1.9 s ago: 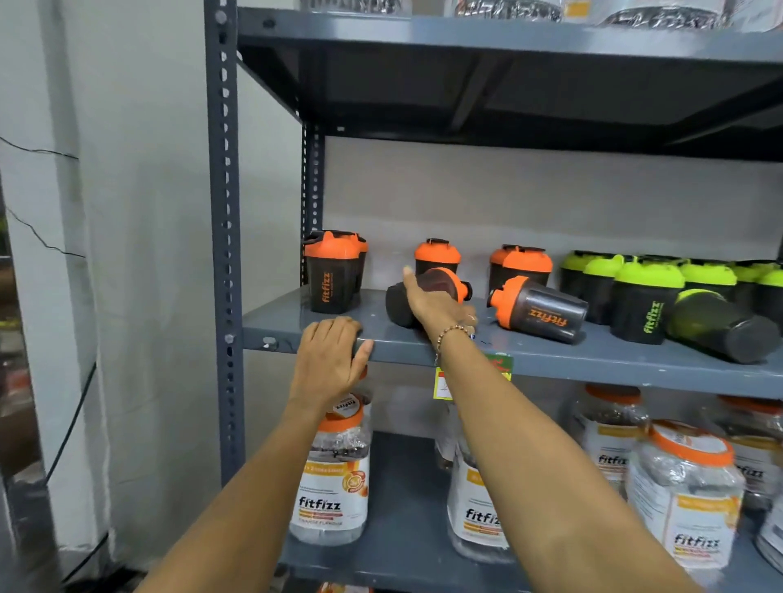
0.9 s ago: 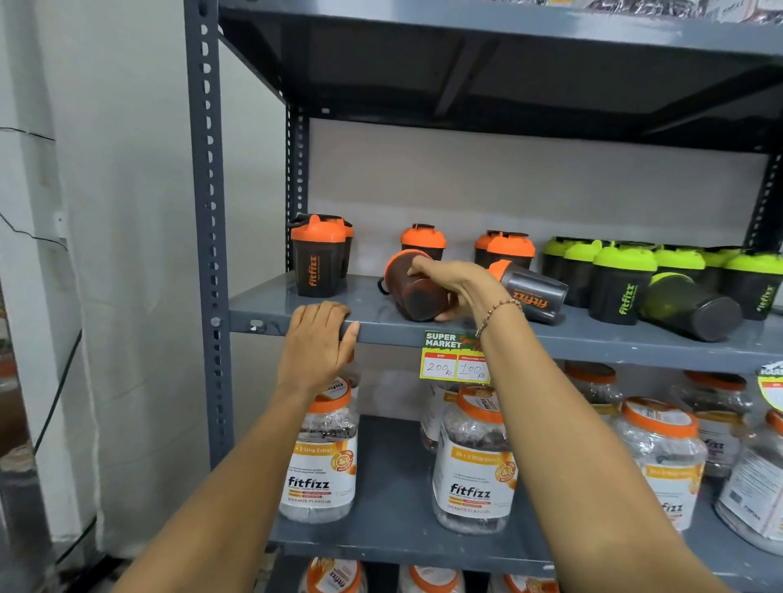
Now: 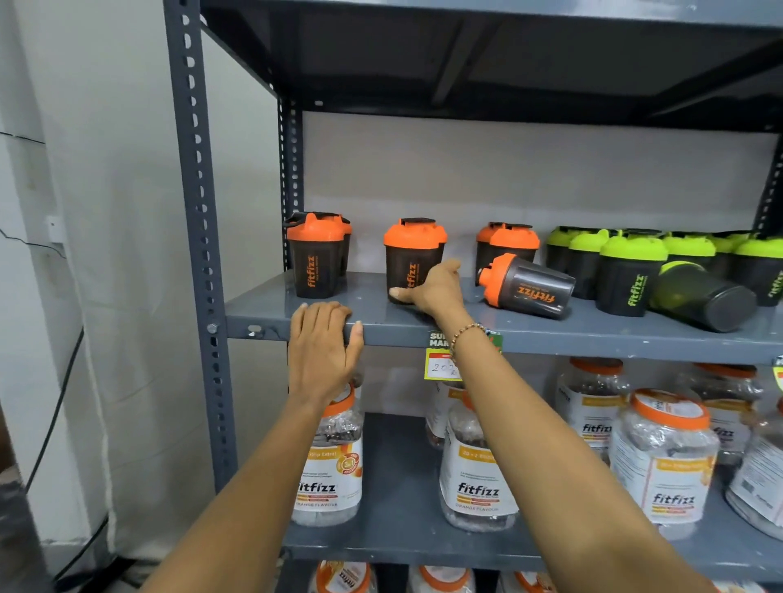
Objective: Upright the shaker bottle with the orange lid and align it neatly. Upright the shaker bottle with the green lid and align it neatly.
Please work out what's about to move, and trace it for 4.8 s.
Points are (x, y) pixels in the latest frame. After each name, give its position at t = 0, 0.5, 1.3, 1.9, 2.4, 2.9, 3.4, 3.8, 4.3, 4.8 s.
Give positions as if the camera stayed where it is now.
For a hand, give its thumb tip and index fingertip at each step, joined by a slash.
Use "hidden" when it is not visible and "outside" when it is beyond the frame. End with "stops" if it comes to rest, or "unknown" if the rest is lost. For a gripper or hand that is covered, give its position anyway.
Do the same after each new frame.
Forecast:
black shaker bottle with orange lid: (529, 286) (529, 286) (542, 253) (520, 266) stops
black shaker bottle with green lid: (703, 296) (703, 296) (703, 296) (703, 296) (703, 296) (703, 296) (740, 294) (742, 297) outside (743, 276)
left hand: (353, 323)/(346, 317) (473, 332)/(465, 324) (475, 339)/(462, 321) (478, 338)/(463, 323) (495, 330)/(486, 326) (694, 342)/(671, 332) (695, 346)/(669, 332) (701, 351)/(672, 333) (697, 351)/(669, 335) (711, 341)/(686, 335)
right hand: (391, 291)/(438, 269) (554, 271)/(564, 256) (546, 275)/(535, 279) (512, 308)/(512, 292) (582, 293)/(584, 276) outside (740, 294)/(747, 311) (744, 301)/(748, 290) (772, 292)/(748, 290) (715, 315)/(710, 302)

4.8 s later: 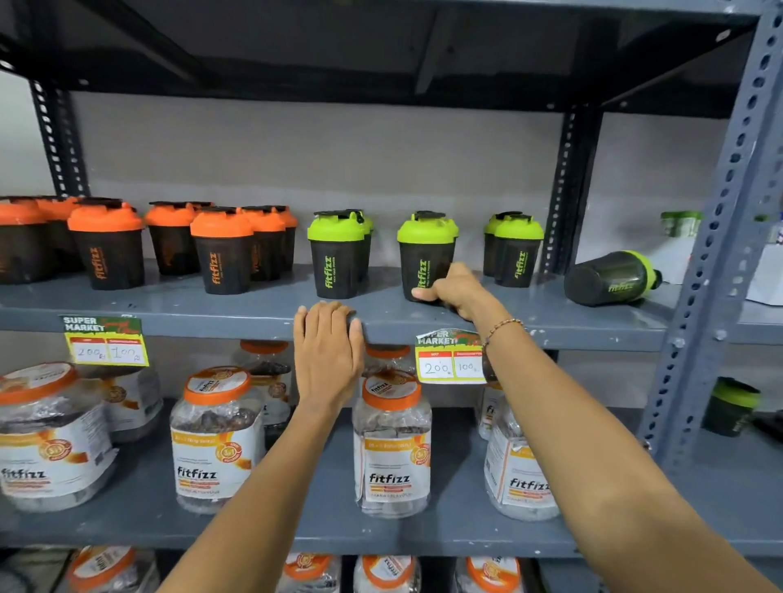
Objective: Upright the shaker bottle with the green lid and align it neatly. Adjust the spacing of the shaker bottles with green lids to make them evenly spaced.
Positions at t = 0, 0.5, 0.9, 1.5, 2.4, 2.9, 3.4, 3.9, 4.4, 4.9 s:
black shaker bottle with green lid: (427, 256) (430, 258) (430, 258) (430, 258) (430, 258) (430, 258) (428, 254) (448, 254) stops
black shaker bottle with green lid: (612, 279) (612, 279) (608, 277) (599, 274) (520, 255) (518, 258) (517, 257) (535, 259) stops
left hand: (352, 322)/(349, 316) (436, 326)/(425, 316) (434, 324)/(423, 318) (432, 322)/(423, 318) (435, 324)/(422, 316) (429, 296)/(423, 311) (455, 289)/(387, 265) (467, 286)/(420, 271) (460, 292)/(419, 277) (459, 288)/(419, 272)
right hand: (409, 296)/(428, 283) (548, 258)/(545, 274) (602, 247)/(605, 284) (594, 261)/(607, 270) (501, 287)/(544, 278) (499, 294)/(563, 264) (503, 294)/(540, 271) (518, 295)/(562, 271) stops

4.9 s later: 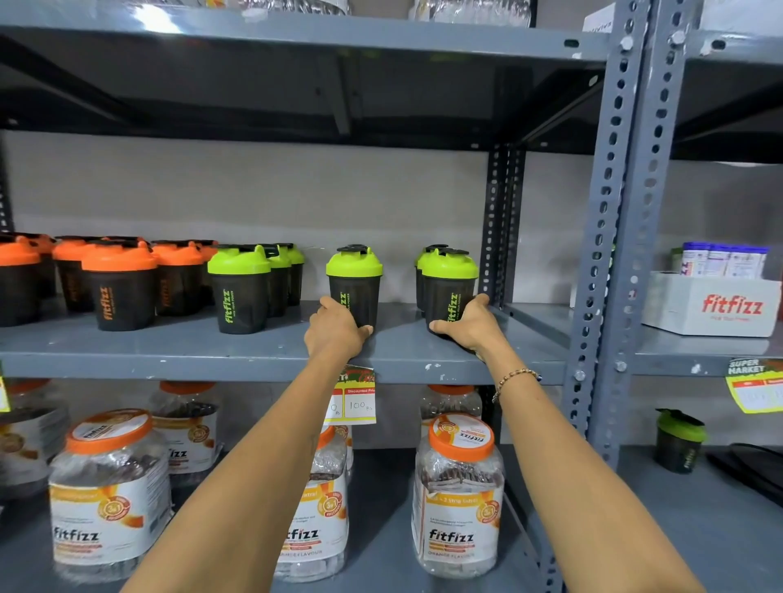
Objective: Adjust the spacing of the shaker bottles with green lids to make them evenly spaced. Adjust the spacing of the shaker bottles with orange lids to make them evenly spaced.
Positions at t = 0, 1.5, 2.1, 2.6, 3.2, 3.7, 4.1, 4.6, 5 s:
black shaker bottle with orange lid: (15, 281) (15, 281) (15, 281) (15, 281) (22, 281) (47, 282) (40, 284) (33, 285) (25, 287)
black shaker bottle with orange lid: (121, 285) (121, 285) (121, 285) (121, 285) (127, 287) (147, 289) (148, 288) (152, 289) (128, 290)
left hand: (369, 325)/(329, 309) (258, 321)/(221, 310) (260, 323)/(220, 315) (88, 296)/(55, 288) (29, 313)/outside (44, 317)/(13, 299) (36, 322)/(9, 306) (34, 323)/(9, 305) outside
right hand: (429, 324)/(470, 306) (324, 319)/(383, 306) (319, 321)/(378, 310) (166, 312)/(166, 309) (73, 324)/(137, 317) (107, 326)/(158, 316) (108, 323)/(170, 306) (113, 322)/(171, 305) (79, 306)/(108, 295)

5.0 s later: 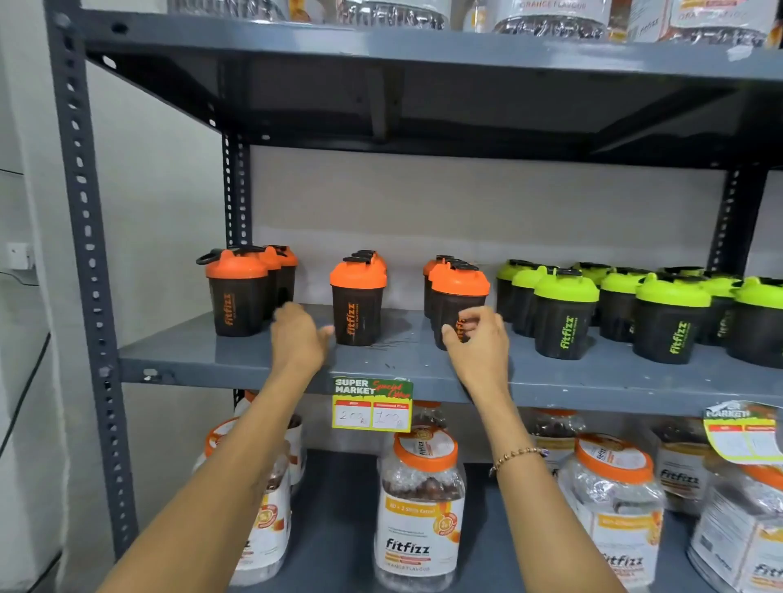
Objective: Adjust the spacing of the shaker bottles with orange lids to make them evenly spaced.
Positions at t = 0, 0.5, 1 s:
left hand: (327, 326)/(294, 311) (269, 324)/(213, 307) (255, 325)/(213, 309)
right hand: (445, 324)/(462, 313) (329, 328)/(381, 314) (330, 329)/(377, 313)

